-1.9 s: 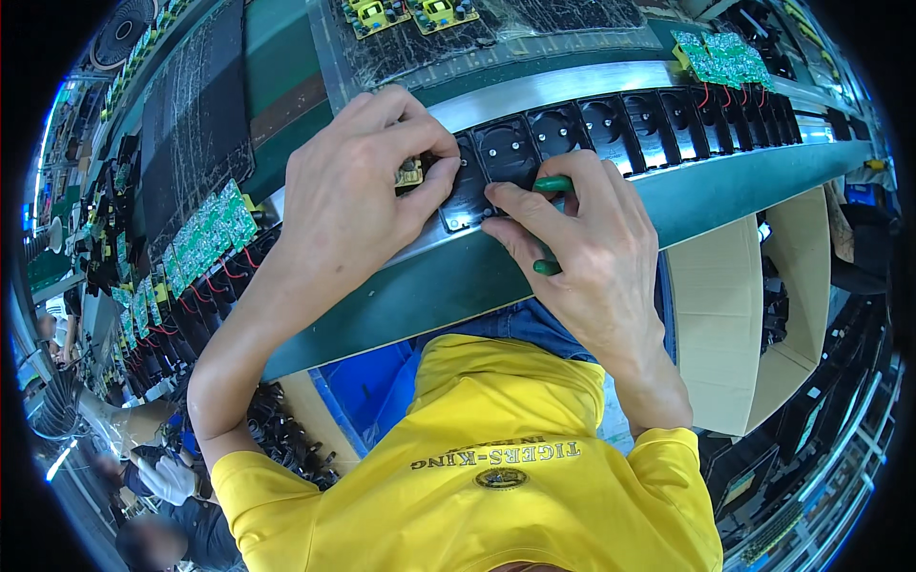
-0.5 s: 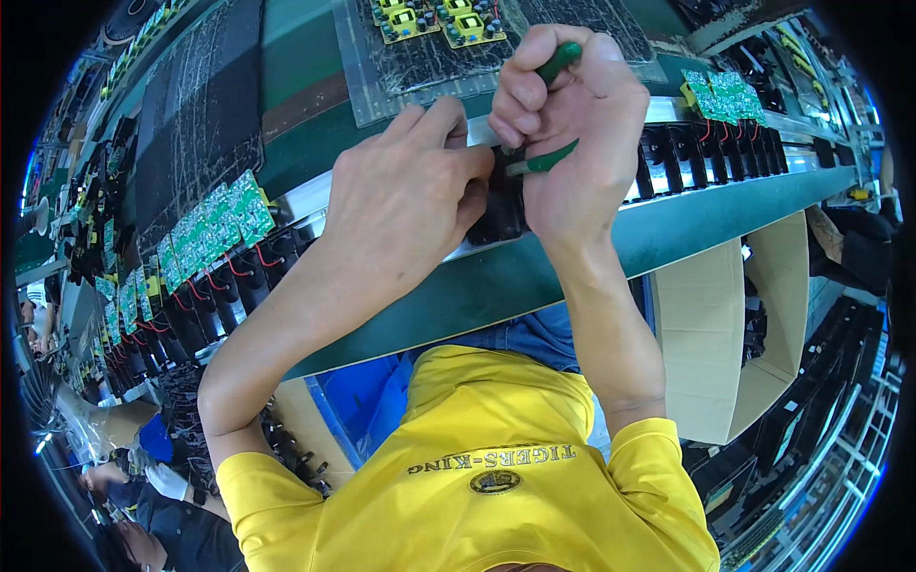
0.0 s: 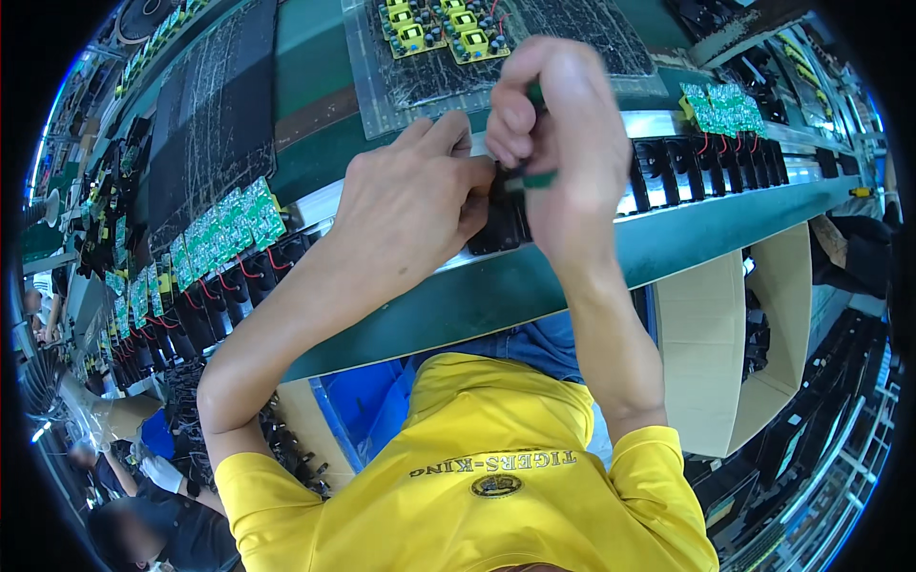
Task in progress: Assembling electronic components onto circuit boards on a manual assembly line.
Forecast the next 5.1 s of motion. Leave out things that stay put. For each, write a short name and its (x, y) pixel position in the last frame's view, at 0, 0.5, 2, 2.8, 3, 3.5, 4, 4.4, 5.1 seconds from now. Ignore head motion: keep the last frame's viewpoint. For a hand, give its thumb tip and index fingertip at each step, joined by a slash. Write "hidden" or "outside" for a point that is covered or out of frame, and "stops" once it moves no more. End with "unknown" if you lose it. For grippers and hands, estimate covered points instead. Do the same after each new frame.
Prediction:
green-handled cutting pliers: (531, 157) (532, 246) (667, 169) (724, 222) (633, 224) (588, 233) (588, 234) (589, 234) (584, 150)
circuit board with wire leads: (415, 39) (415, 39) (556, 143) (550, 223) (470, 160) (471, 159) (473, 162) (488, 170) (478, 192)
black plastic charger housing: (498, 220) (485, 208) hidden (324, 239) stops
black plastic charger housing: (537, 189) (537, 189) (537, 189) (537, 189) (537, 189) (528, 196) (527, 199) (531, 199) (531, 212)
left hand: (472, 195)/(472, 187) (480, 151)/(494, 121) (524, 161)/(562, 40) (597, 220)/(608, 207) (519, 179)/(514, 173) (491, 175)/(480, 170) (489, 175)/(478, 169) (500, 179)/(494, 169) (483, 181)/(500, 180)
right hand: (575, 89)/(505, 59) (511, 249)/(507, 233) (569, 200)/(580, 139) (654, 234)/(657, 217) (564, 237)/(575, 206) (548, 236)/(555, 214) (547, 236)/(554, 216) (549, 237)/(555, 209) (664, 77)/(610, 89)

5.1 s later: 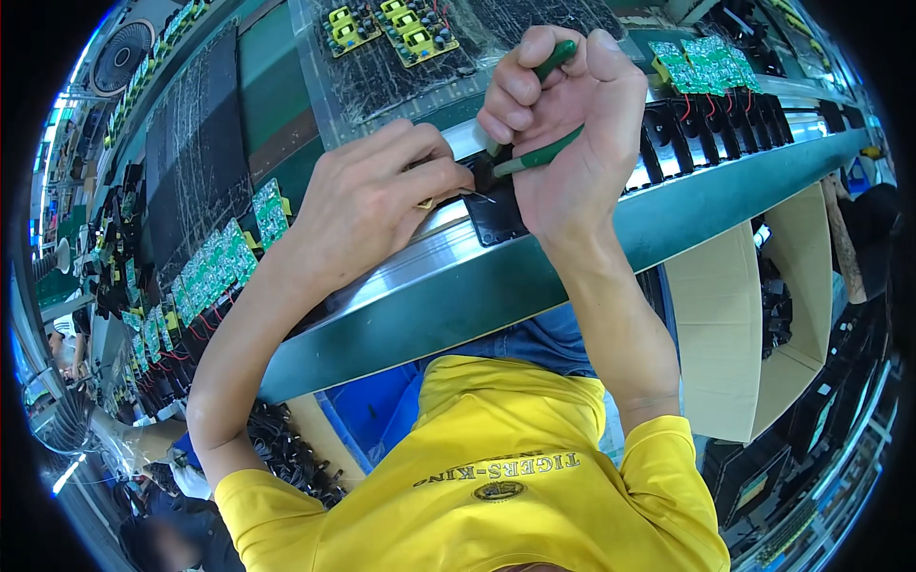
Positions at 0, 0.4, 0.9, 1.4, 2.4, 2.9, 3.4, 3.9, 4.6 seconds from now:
green-handled cutting pliers: (521, 140) (494, 171) (581, 221) (568, 226) (568, 227) (568, 226) (609, 157) (513, 160) (554, 232)
circuit board with wire leads: (426, 203) (429, 203) (432, 192) (438, 187) (450, 189) (449, 187) (461, 197) (467, 163) (475, 118)
left hand: (439, 187)/(456, 184) (446, 185)/(456, 180) (458, 185)/(459, 178) (468, 174)/(463, 173) (470, 170)/(467, 173) (471, 174)/(467, 174) (465, 184)/(466, 178) (474, 188)/(470, 179) (458, 117)/(459, 81)
right hand: (605, 35)/(533, 64) (536, 42)/(477, 80) (540, 240)/(534, 208) (530, 234)/(527, 210) (530, 235)/(527, 210) (532, 234)/(527, 212) (543, 120)/(490, 106) (552, 38)/(479, 60) (534, 238)/(524, 222)

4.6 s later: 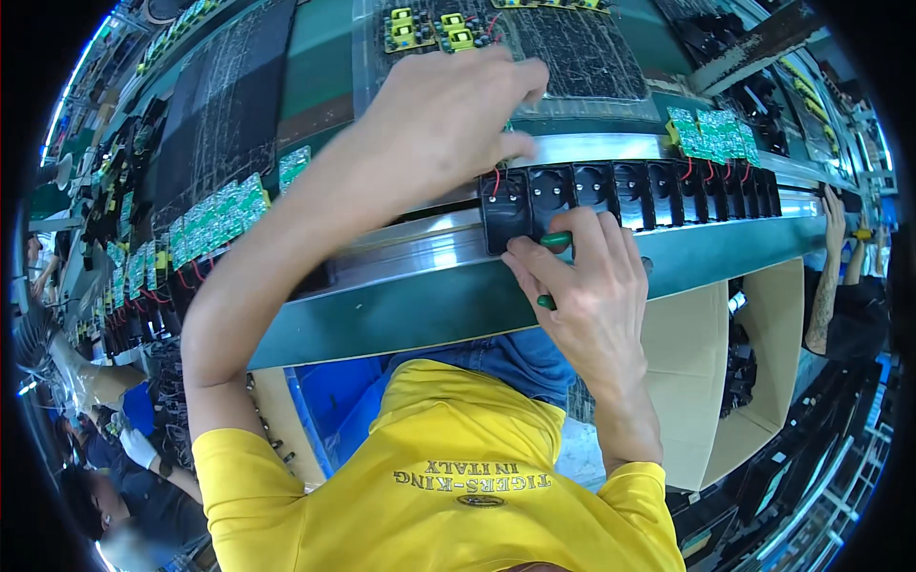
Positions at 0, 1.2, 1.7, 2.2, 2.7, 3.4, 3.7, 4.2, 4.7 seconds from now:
green-handled cutting pliers: (552, 257) (608, 274) (605, 189) (686, 241) (600, 252) (602, 254) (616, 249) (615, 171) (595, 164)
circuit board with wire leads: (507, 140) (331, 166) stops
circuit board with wire leads: (409, 37) (422, 41) (456, 157) (460, 236) (486, 165) (479, 164) (493, 172) (478, 196) (490, 196)
black plastic charger housing: (505, 210) (336, 273) stops
black plastic charger housing: (551, 194) (551, 194) (549, 199) (547, 202) (545, 205) (546, 206) (559, 212) stops
left hand: (491, 136)/(501, 104) (409, 48)/(407, 27) (478, 173)/(496, 108) (556, 264)/(583, 236) (521, 182)/(514, 175) (513, 178)/(502, 172) (519, 187)/(520, 180) (504, 187)/(516, 183) (508, 186)/(522, 184)
right hand: (533, 260)/(528, 243) (547, 281)/(547, 247) (525, 214)/(527, 140) (593, 266)/(595, 239) (562, 251)/(573, 223) (560, 249)/(569, 225) (554, 262)/(580, 201) (687, 106)/(626, 103) (670, 110)/(628, 110)

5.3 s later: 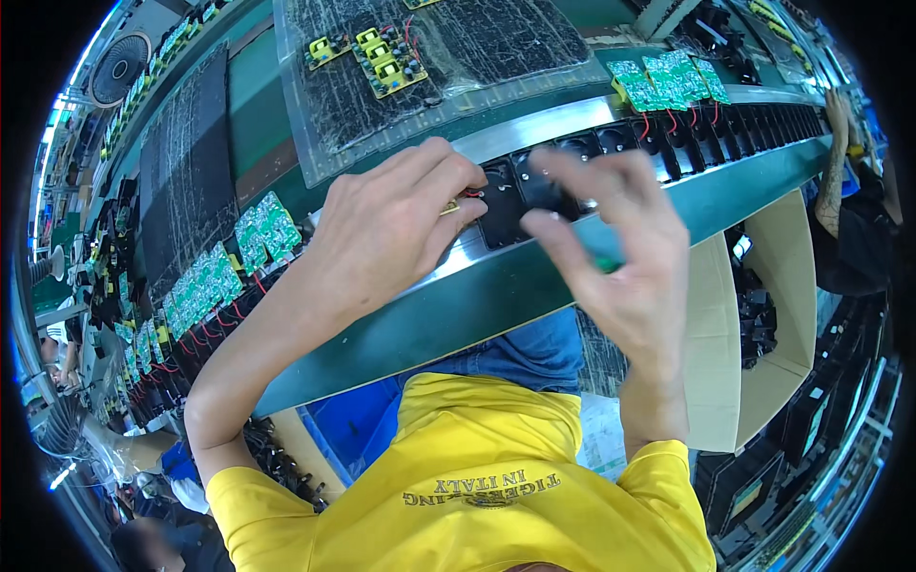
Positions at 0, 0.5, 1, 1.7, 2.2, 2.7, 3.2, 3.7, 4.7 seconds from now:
green-handled cutting pliers: (607, 263) (570, 232) (571, 231) (539, 150) (545, 154) (564, 239) hidden hidden (685, 226)
circuit board with wire leads: (276, 226) (276, 226) (276, 226) (276, 226) (276, 226) (276, 226) (306, 187) (269, 221) (269, 221)
circuit board with wire leads: (449, 206) (445, 191) (474, 195) hidden hidden hidden (332, 204) (311, 198) (311, 198)
circuit board with wire leads: (326, 50) (326, 50) (326, 50) (326, 50) (326, 50) (326, 50) (326, 50) (334, 50) (460, 265)
black plastic charger housing: (501, 204) (498, 204) (501, 211) (509, 215) (509, 215) (504, 202) (350, 277) (355, 287) (355, 287)
left hand: (465, 208)/(467, 200) (464, 180)/(463, 177) (484, 185)/(480, 181) (478, 195)/(471, 190) (500, 195)/(491, 186) (488, 112)/(516, 70) (335, 264)/(355, 229) (324, 55)/(327, 23) (500, 308)/(549, 215)
right hand: (548, 205)/(543, 161) (524, 241)/(528, 215) (523, 242)/(526, 213) (593, 57)/(516, 59) (571, 75)/(514, 75) (530, 241)/(518, 212) (759, 135)/(764, 139) (728, 125)/(736, 130) (542, 264)/(556, 209)

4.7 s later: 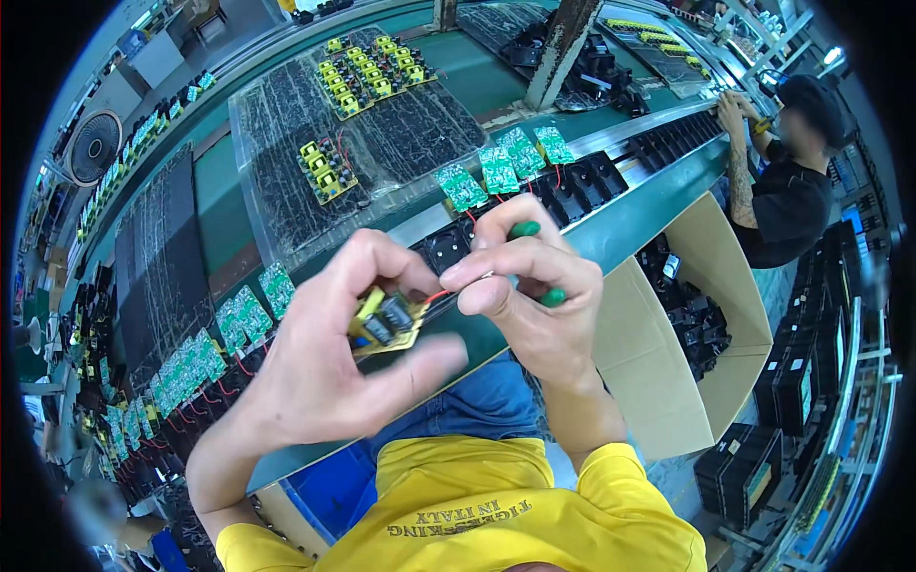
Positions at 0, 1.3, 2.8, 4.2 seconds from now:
green-handled cutting pliers: (535, 260) (456, 315) stops
circuit board with wire leads: (386, 319) (339, 289) (336, 291) (350, 291)
black plastic charger housing: (452, 252) (392, 301) stops
left hand: (418, 345)/(436, 276) (357, 293)/(347, 292) (354, 294)/(345, 292) (355, 298)/(351, 288)
right hand: (439, 310)/(442, 272) (425, 323)/(418, 306) (425, 325)/(418, 305) (423, 329)/(408, 298)

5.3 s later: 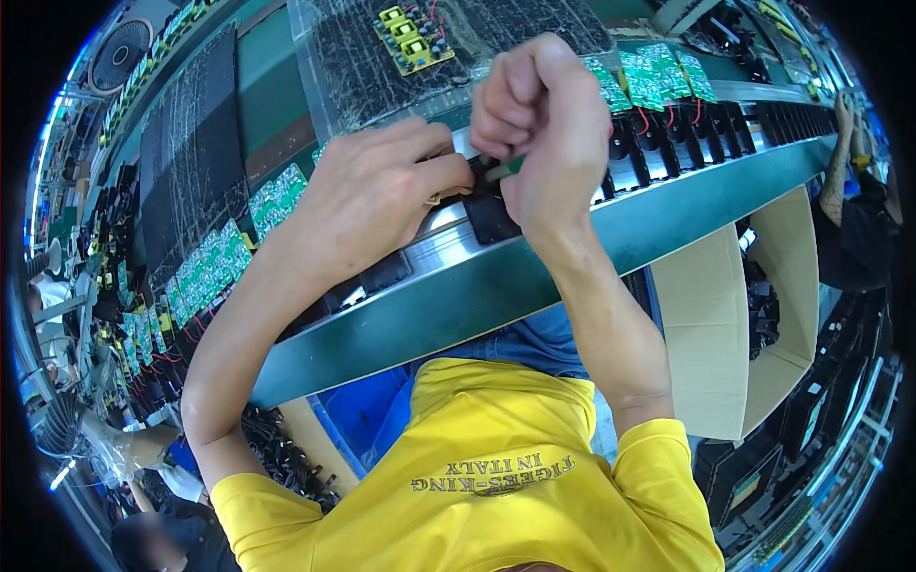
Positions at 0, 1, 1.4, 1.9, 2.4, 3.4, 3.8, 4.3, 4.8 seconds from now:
green-handled cutting pliers: (494, 169) (555, 212) (570, 224) (618, 184) (530, 139) (534, 236) (616, 230) (654, 211) (645, 167)
circuit board with wire leads: (432, 199) (426, 188) (442, 192) (449, 193) (449, 175) (451, 135) (413, 144) (369, 158) hidden
circuit board with wire leads: (422, 56) (422, 56) (422, 56) (422, 56) (422, 56) (422, 56) (422, 56) (442, 44) (505, 147)
black plastic charger housing: (490, 213) (489, 206) (489, 204) (500, 207) (500, 207) (476, 220) (422, 230) (422, 230) hidden
left hand: (440, 189)/(453, 185) (462, 178)/(457, 179) (470, 177)/(464, 179) (466, 187)/(459, 184) (475, 186)/(469, 180) (466, 167)/(485, 135) (423, 118)/(425, 91) (427, 63)/(420, 40) (494, 172)/(492, 104)

